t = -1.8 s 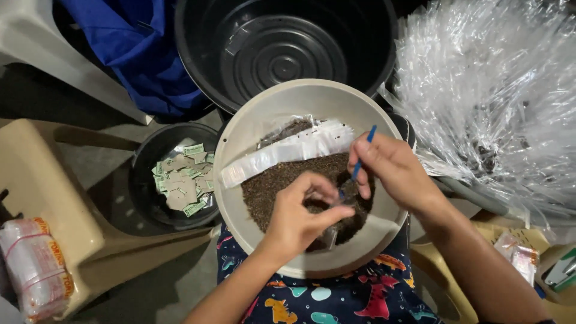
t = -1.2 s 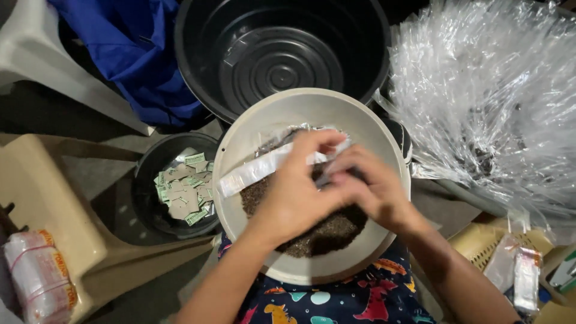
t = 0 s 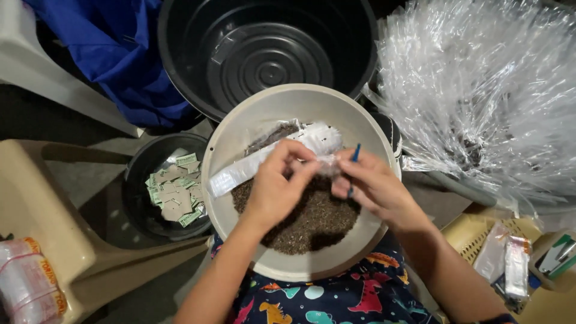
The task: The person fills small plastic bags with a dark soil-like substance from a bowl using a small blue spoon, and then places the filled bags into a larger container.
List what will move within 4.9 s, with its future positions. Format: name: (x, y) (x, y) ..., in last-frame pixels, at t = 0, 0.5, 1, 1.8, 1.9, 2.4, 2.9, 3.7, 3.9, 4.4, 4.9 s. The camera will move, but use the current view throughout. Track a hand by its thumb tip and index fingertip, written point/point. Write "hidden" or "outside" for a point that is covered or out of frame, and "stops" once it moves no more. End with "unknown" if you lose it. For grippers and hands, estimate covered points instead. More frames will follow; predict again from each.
small blue spoon: (355, 162) (350, 182) (347, 170) (344, 155) (338, 159) (306, 171) (315, 185) hidden hidden hidden (345, 163)
small clear plastic bag: (324, 166) (313, 154) hidden hidden hidden hidden hidden hidden hidden hidden hidden
small clear plastic bag: hidden hidden hidden hidden (311, 143) (298, 160) (294, 199) (303, 178) (331, 160) (314, 179) (319, 169)
left hand: (315, 164)/(310, 155) (274, 105)/(277, 114) (323, 158)/(327, 162) (308, 146)/(308, 142) (308, 150)/(305, 147) (299, 147)/(296, 138) (284, 182)/(240, 165) (315, 140)/(291, 129) (332, 172)/(327, 169) (300, 174)/(317, 163) (320, 177)/(313, 165)
right hand: (339, 162)/(333, 162) (326, 177)/(325, 176) (456, 126)/(471, 112) (337, 148)/(339, 136) (332, 152)/(334, 128) (296, 170)/(286, 151) (307, 189)/(310, 197) (295, 194)/(292, 179) (339, 148)/(339, 140) (317, 178)/(306, 183) (323, 166)/(324, 158)

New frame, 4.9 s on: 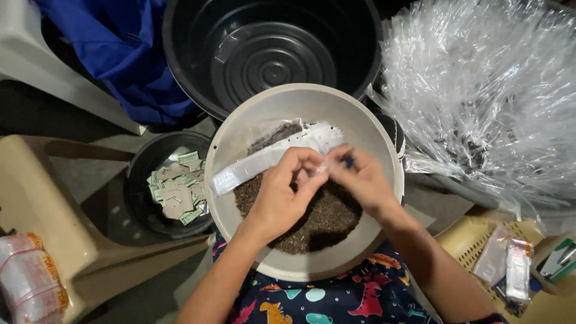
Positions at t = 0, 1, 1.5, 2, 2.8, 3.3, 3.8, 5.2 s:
small blue spoon: (348, 163) (366, 153) (375, 148) (317, 162) (370, 132) (343, 154) (317, 167) (395, 146)
small clear plastic bag: hidden hidden hidden (303, 174) (306, 195) (303, 172) (296, 165) (327, 144)
left hand: (323, 177)/(316, 164) (328, 155)/(334, 159) (328, 141)/(329, 144) (295, 192)/(275, 176) (328, 169)/(306, 150) (296, 141)/(302, 124) (280, 185)/(256, 174) (300, 147)/(303, 149)
right hand: (326, 165)/(327, 157) (470, 130)/(480, 122) (378, 132)/(364, 144) (304, 177)/(300, 174) (362, 129)/(348, 125) (340, 141)/(322, 149) (312, 171)/(309, 176) (360, 144)/(358, 142)

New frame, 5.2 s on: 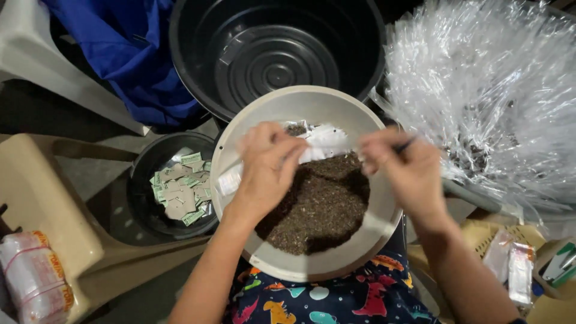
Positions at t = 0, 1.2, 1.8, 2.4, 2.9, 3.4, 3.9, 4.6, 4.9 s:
small blue spoon: (399, 148) (361, 164) (352, 163) (343, 162) (326, 171) (310, 184) (377, 129) (408, 121) (378, 141)
small clear plastic bag: (331, 146) (331, 172) hidden hidden hidden hidden hidden hidden hidden
small clear plastic bag: hidden hidden hidden (336, 146) (317, 153) (291, 200) (310, 200) (347, 136) (306, 175)
left hand: (304, 149)/(307, 150) (333, 170)/(332, 167) (333, 157)/(342, 151) (337, 153)/(334, 145) (321, 149)/(325, 142) (291, 192)/(256, 180) (332, 182)/(311, 161) (316, 157)/(320, 161) (307, 161)/(311, 145)
right hand: (364, 146)/(362, 144) (339, 159)/(334, 145) (473, 138)/(477, 136) (342, 150)/(336, 136) (320, 167)/(314, 141) (300, 190)/(287, 183) (382, 113)/(358, 121) (397, 110)/(392, 120) (311, 211)/(315, 208)

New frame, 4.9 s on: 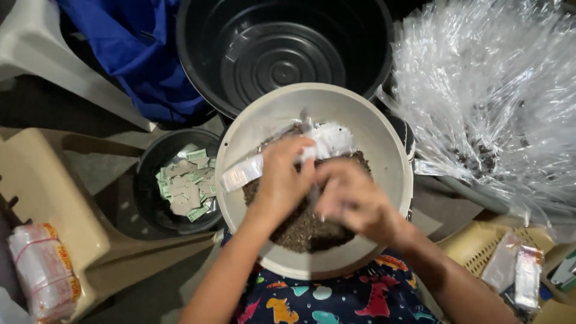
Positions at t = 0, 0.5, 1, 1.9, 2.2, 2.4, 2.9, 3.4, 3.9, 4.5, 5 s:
small blue spoon: (384, 141) (343, 167) (350, 166) (421, 154) (341, 156) (334, 161) (322, 171) (361, 153) (418, 125) (361, 151) (366, 169)
small clear plastic bag: (311, 176) (319, 163) (331, 173) hidden hidden hidden hidden hidden hidden hidden hidden
small clear plastic bag: hidden hidden hidden hidden (303, 158) (295, 163) (295, 220) (305, 201) (353, 150) (341, 175) (334, 178)
left hand: (313, 161)/(316, 145) (321, 160)/(318, 151) (320, 143)/(324, 152) (344, 147)/(347, 150) (326, 156)/(331, 151) (316, 161)/(320, 158) (303, 192)/(280, 187) (336, 155)/(311, 136) (324, 161)/(331, 172) (334, 170)/(346, 170) (337, 170)/(333, 165)
right hand: (315, 212)/(320, 208) (317, 172)/(319, 160) (331, 163)/(326, 157) (437, 126)/(414, 146) (327, 162)/(317, 160) (304, 181)/(304, 186) (311, 172)/(314, 188) (317, 182)/(315, 153) (402, 114)/(395, 124) (344, 145)/(350, 148) (346, 171)/(343, 179)

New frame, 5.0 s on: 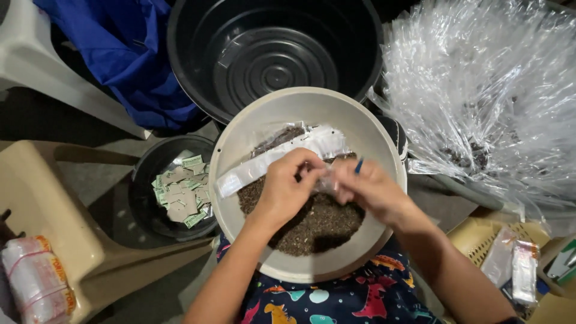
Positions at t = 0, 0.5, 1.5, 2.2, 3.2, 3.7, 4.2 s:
small blue spoon: (357, 168) (342, 166) (311, 163) (364, 141) (362, 154) (362, 158) hidden
small clear plastic bag: (326, 178) (407, 170) hidden hidden hidden hidden hidden
small clear plastic bag: hidden hidden (305, 181) (319, 218) (328, 170) (332, 168) (313, 162)
left hand: (328, 170)/(324, 166) (299, 92)/(300, 87) (298, 199)/(276, 189) (330, 190)/(310, 171) (311, 171)/(327, 158) (329, 181)/(323, 168) (299, 123)/(299, 128)
right hand: (337, 171)/(334, 179) (383, 162)/(384, 155) (299, 179)/(298, 181) (360, 138)/(344, 146) (337, 181)/(338, 146) (337, 160)/(338, 154) (328, 190)/(324, 189)

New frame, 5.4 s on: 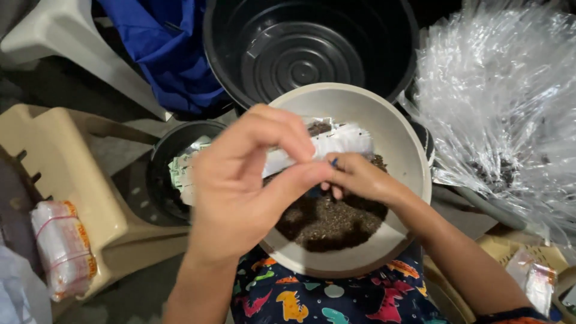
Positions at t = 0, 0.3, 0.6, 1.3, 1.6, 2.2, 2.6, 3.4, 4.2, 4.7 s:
small blue spoon: (330, 169) (339, 171) (375, 166) (446, 135) (355, 221) (390, 159) (384, 165) (508, 139) (327, 186) (412, 135)
small clear plastic bag: (320, 162) (317, 219) (341, 225) (382, 152) (334, 191) (361, 163) (357, 163) hidden hidden hidden
small clear plastic bag: hidden hidden hidden hidden hidden hidden hidden hidden (306, 197) (345, 193)
left hand: (327, 168)/(307, 158) (335, 191)/(311, 184) (368, 201)/(343, 170) (353, 162)/(355, 171) (331, 145)/(339, 139) (357, 167)/(353, 159) (360, 170)/(358, 166) (366, 150)/(371, 145) (321, 178)/(291, 161) (354, 180)/(347, 165)
right hand: (318, 174)/(322, 185) (329, 170)/(328, 186) (376, 159)/(370, 170) (432, 123)/(424, 132) (333, 214)/(329, 214) (364, 162)/(364, 153) (362, 160)/(359, 146) (501, 132)/(490, 127) (322, 191)/(321, 202) (415, 129)/(393, 131)

